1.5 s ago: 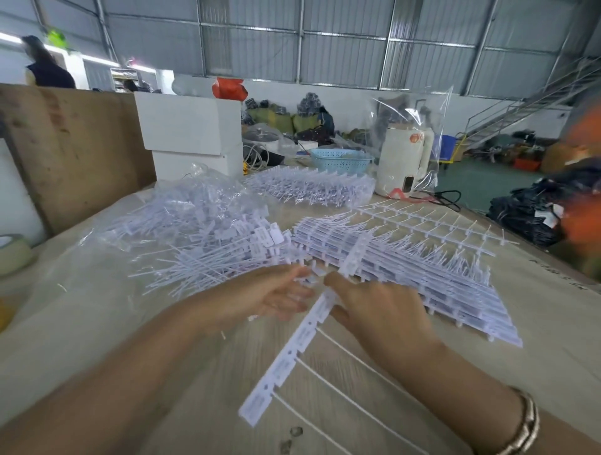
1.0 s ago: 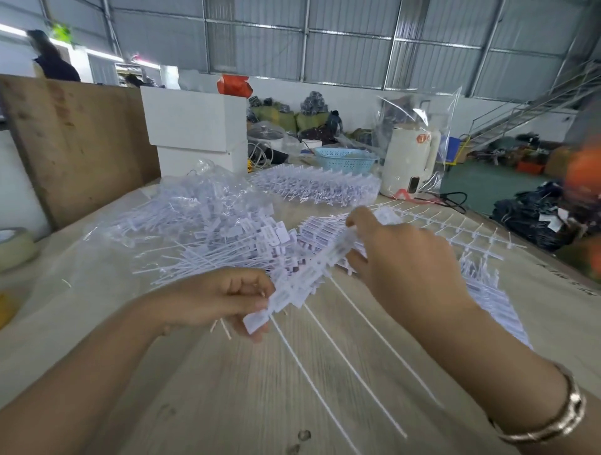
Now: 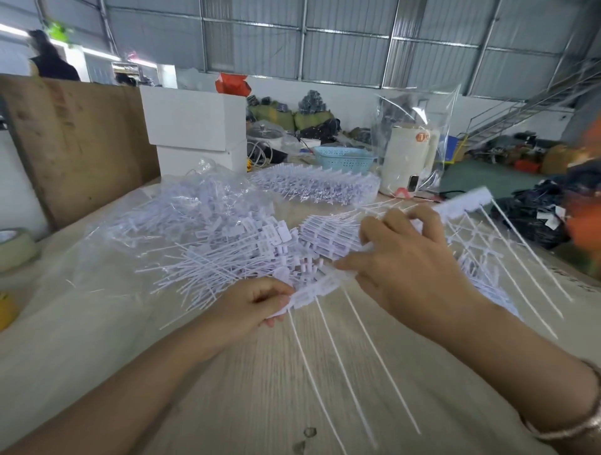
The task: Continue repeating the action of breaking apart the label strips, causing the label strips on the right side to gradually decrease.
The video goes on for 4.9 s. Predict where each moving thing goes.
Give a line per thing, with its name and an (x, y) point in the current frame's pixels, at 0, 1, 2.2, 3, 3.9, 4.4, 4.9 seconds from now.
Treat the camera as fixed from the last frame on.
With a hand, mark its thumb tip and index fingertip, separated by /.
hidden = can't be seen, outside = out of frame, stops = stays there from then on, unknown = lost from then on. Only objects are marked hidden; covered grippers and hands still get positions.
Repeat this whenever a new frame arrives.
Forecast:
white plastic label strip: (343, 272) (401, 309) (414, 305) (404, 312) (407, 315) (399, 308) (400, 315)
left hand: (287, 295)/(298, 294) (301, 319)/(303, 307) (276, 313)/(302, 296) (306, 328)/(297, 324) (298, 305)/(295, 311) (293, 311)/(284, 316) (296, 294)/(292, 305)
right hand: (363, 271)/(341, 265) (302, 318)/(304, 322) (315, 311)/(301, 284) (306, 320)/(312, 332) (306, 304)/(311, 317) (300, 315)/(302, 319) (307, 318)/(291, 273)

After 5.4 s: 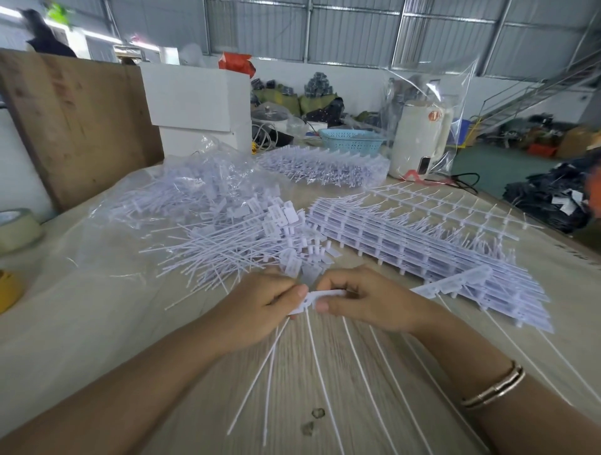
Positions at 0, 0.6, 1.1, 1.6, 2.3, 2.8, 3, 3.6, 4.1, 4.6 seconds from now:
white plastic label strip: (421, 292) (409, 271) (409, 286) (323, 293) (323, 275) (327, 278) (318, 289) (323, 298) (326, 282) (327, 280)
left hand: (308, 286)/(291, 315) (300, 262)/(301, 299) (296, 268)/(284, 275) (306, 277)/(285, 301) (304, 257)/(309, 283) (299, 272)/(278, 291) (296, 275)/(284, 276) (311, 291)/(289, 307) (305, 260)/(310, 280) (291, 271)/(265, 291)
right hand: (312, 304)/(316, 306) (313, 276)/(311, 282) (324, 280)/(300, 252) (306, 299)/(307, 301) (311, 277)/(303, 279) (315, 282)/(306, 253) (328, 283)/(300, 257) (307, 306)/(313, 310) (304, 282)/(308, 297) (307, 284)/(303, 265)

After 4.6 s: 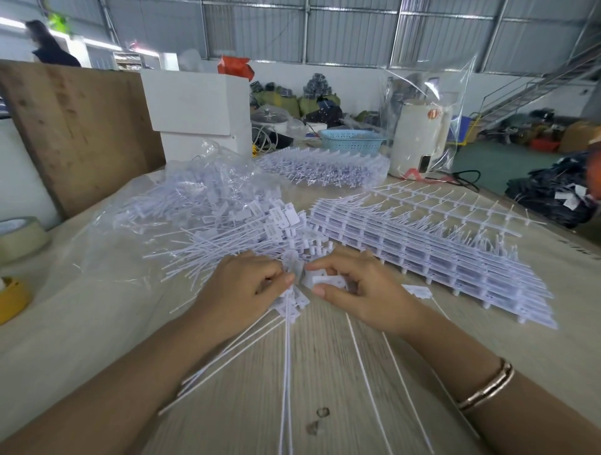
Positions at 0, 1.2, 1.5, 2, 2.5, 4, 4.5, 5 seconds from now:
white plastic label strip: (329, 281) (326, 286) (341, 267) (318, 299) (325, 293) (326, 299) (322, 301) (343, 266)
left hand: (293, 273)/(268, 293) (305, 267)/(310, 299) (295, 256)/(283, 294) (302, 273)/(302, 280) (304, 280)/(292, 301) (315, 286)/(291, 305) (313, 287)/(282, 310) (280, 247)/(251, 281)
right hand: (309, 285)/(305, 267) (304, 294)/(304, 302) (319, 270)/(324, 281) (293, 315)/(290, 245) (312, 301)/(313, 305) (306, 307)/(293, 253) (306, 307)/(304, 313) (334, 267)/(329, 279)

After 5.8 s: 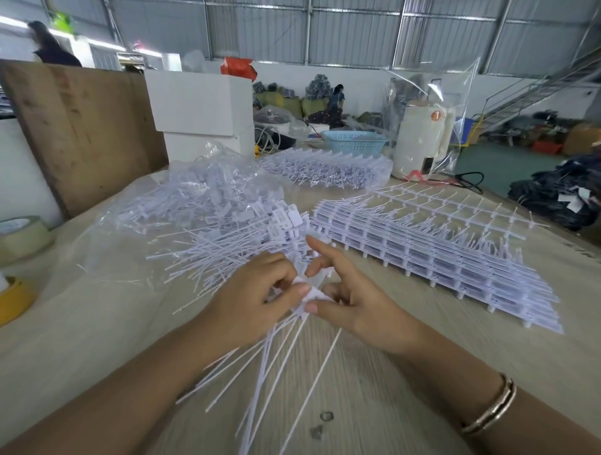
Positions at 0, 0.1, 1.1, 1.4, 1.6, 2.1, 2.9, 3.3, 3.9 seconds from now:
white plastic label strip: (311, 292) (310, 285) (346, 276) (331, 276) hidden hidden hidden hidden hidden
bunch of white plastic label ties: (277, 328) (277, 328) (277, 328) (277, 328) (279, 312) (289, 302) (267, 182) (256, 219) hidden
left hand: (309, 283)/(287, 293) (306, 273)/(285, 288) (268, 226)/(258, 267) (297, 268)/(278, 283) (285, 258)/(267, 270) (306, 336)/(281, 317) (248, 199)/(247, 216) (239, 231)/(242, 219) (351, 306)/(346, 292)
right hand: (307, 302)/(302, 246) (309, 292)/(308, 280) (336, 257)/(344, 290) (323, 256)/(307, 273) (309, 290)/(302, 257) (295, 291)/(305, 281) (362, 243)/(353, 239) (354, 249)/(347, 242) (342, 270)/(330, 271)

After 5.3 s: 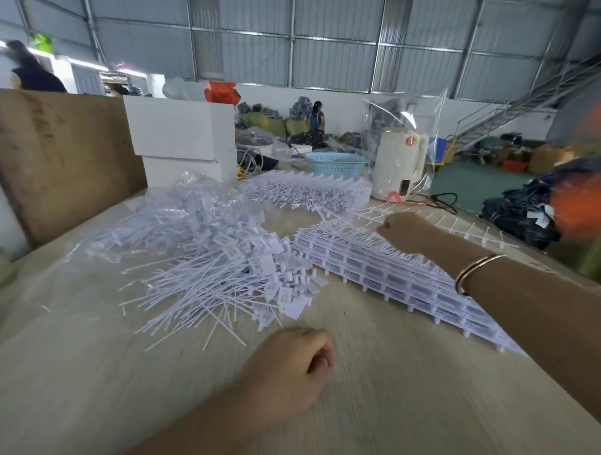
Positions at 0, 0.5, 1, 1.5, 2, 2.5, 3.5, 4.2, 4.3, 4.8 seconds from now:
white plastic label strip: (399, 261) (366, 243) (395, 257) (349, 249) (367, 309) (387, 320) (391, 324) (379, 322) (380, 323) (382, 331)
left hand: (324, 355)/(333, 363) (327, 350)/(335, 359) (335, 292)/(352, 293) (326, 333)/(333, 311) (250, 311)/(256, 320) (271, 309)/(275, 320) (254, 337)/(253, 337) (270, 324)/(262, 334) stops
right hand: (381, 225)/(388, 235) (379, 203)/(373, 201) (369, 193)/(352, 187) (360, 200)/(362, 158) (373, 335)/(366, 289) (276, 324)/(282, 306) (295, 312)/(301, 318) (291, 344)/(289, 324) (289, 335)/(291, 323) (282, 323)/(283, 327)

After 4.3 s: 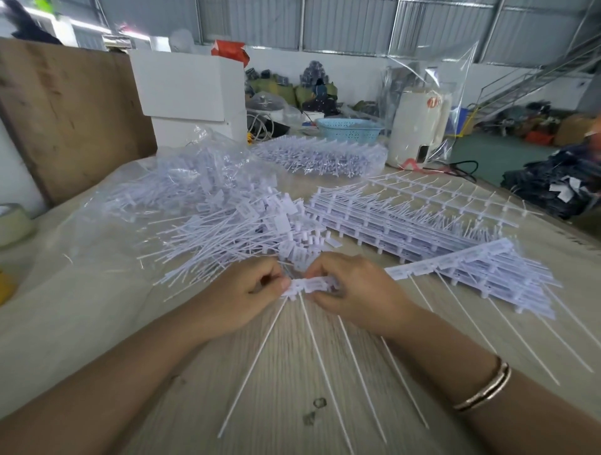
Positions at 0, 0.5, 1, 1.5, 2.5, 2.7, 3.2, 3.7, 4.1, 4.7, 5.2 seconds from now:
white plastic label strip: (404, 271) (407, 275) (401, 277) (401, 261) (428, 278) (393, 282) (404, 272) (396, 276) (391, 281) (322, 286) (321, 294)
left hand: (289, 279)/(281, 292) (290, 277)/(283, 288) (291, 285)/(282, 283) (289, 272)/(291, 290) (298, 291)/(285, 295) (292, 272)/(286, 282) (301, 276)/(288, 291) (292, 277)/(283, 288) (294, 290)/(284, 282) (296, 285)/(287, 297) (296, 283)/(290, 288)
right hand: (305, 290)/(306, 279) (298, 277)/(299, 281) (291, 293)/(300, 272) (309, 289)/(304, 268) (317, 280)/(322, 267) (291, 298)/(292, 268) (305, 285)/(303, 272) (300, 273)/(297, 284) (290, 299)/(290, 270) (304, 294)/(307, 279) (309, 274)/(303, 283)

